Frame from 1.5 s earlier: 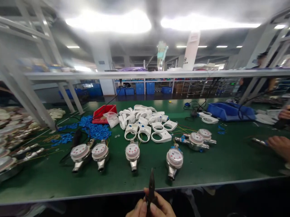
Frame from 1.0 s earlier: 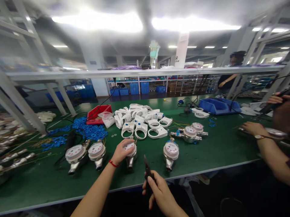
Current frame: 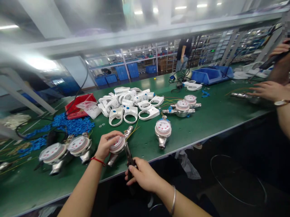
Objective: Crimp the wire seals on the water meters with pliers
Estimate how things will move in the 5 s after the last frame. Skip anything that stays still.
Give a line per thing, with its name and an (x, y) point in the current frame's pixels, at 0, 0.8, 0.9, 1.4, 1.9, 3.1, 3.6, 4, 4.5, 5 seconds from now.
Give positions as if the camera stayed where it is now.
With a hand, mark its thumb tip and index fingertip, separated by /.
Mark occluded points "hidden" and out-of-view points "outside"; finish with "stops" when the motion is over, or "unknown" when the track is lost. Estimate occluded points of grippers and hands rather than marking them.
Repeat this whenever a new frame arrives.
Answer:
black needle-nose pliers: (130, 162) (133, 159) (134, 161) (127, 158) (129, 157) (134, 158) (128, 158) (131, 152) (135, 150) (135, 156)
right hand: (126, 166)/(127, 167) (133, 163)/(132, 165) (133, 161)/(133, 166) (126, 164)/(125, 164) (128, 159)/(124, 158) (136, 164)/(131, 165) (125, 162)/(122, 157) (143, 162)/(132, 148) (145, 155)/(132, 149) (138, 164)/(128, 156)

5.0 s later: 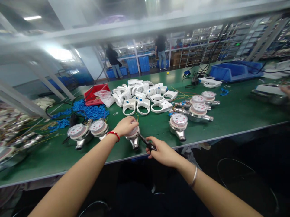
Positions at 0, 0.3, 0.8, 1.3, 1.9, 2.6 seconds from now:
black needle-nose pliers: (149, 144) (153, 146) (152, 148) (152, 156) (155, 152) (154, 151)
right hand: (152, 151)/(143, 143) (158, 154)/(149, 145) (155, 157)/(148, 150) (153, 163)/(147, 153) (158, 158)/(149, 149) (155, 158)/(149, 149)

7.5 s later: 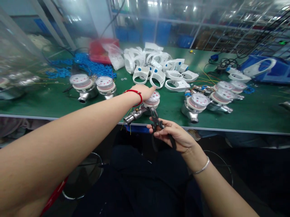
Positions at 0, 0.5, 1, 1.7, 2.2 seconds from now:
black needle-nose pliers: (156, 123) (157, 118) (155, 124) (169, 107) hidden
right hand: (160, 135)/(152, 120) (162, 130)/(157, 113) (157, 134)/(147, 125) (171, 118)/(170, 104) (155, 115)/(153, 94)

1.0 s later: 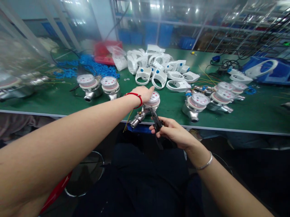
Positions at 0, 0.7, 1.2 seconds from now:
black needle-nose pliers: (157, 122) (171, 106) hidden
left hand: (155, 88)/(145, 95) (158, 107)/(163, 95) (158, 106)/(162, 95)
right hand: (158, 132)/(149, 123) (173, 117)/(172, 104) (156, 114)/(155, 94)

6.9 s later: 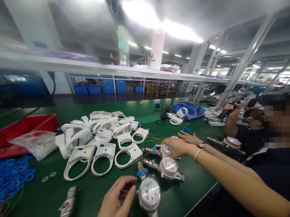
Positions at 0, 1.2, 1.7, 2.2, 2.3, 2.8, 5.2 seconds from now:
black needle-nose pliers: (110, 216) (110, 216) (110, 216) (110, 216) (110, 216) (110, 216) outside
steel water meter: (66, 210) (66, 210) (66, 210) outside outside outside outside
water meter with white dial: (167, 149) (25, 165) (25, 174) (79, 213) outside outside outside
left hand: (133, 183)/(136, 179) outside outside outside outside outside outside
right hand: (170, 157)/(163, 147) (25, 181)/(24, 158) (12, 190)/(36, 162) outside/(89, 195) outside outside outside

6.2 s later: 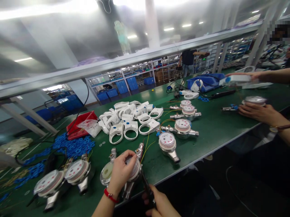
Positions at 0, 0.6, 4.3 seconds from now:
black needle-nose pliers: (149, 193) (149, 187) hidden
right hand: outside/(141, 190) (164, 210)/(141, 198) unknown

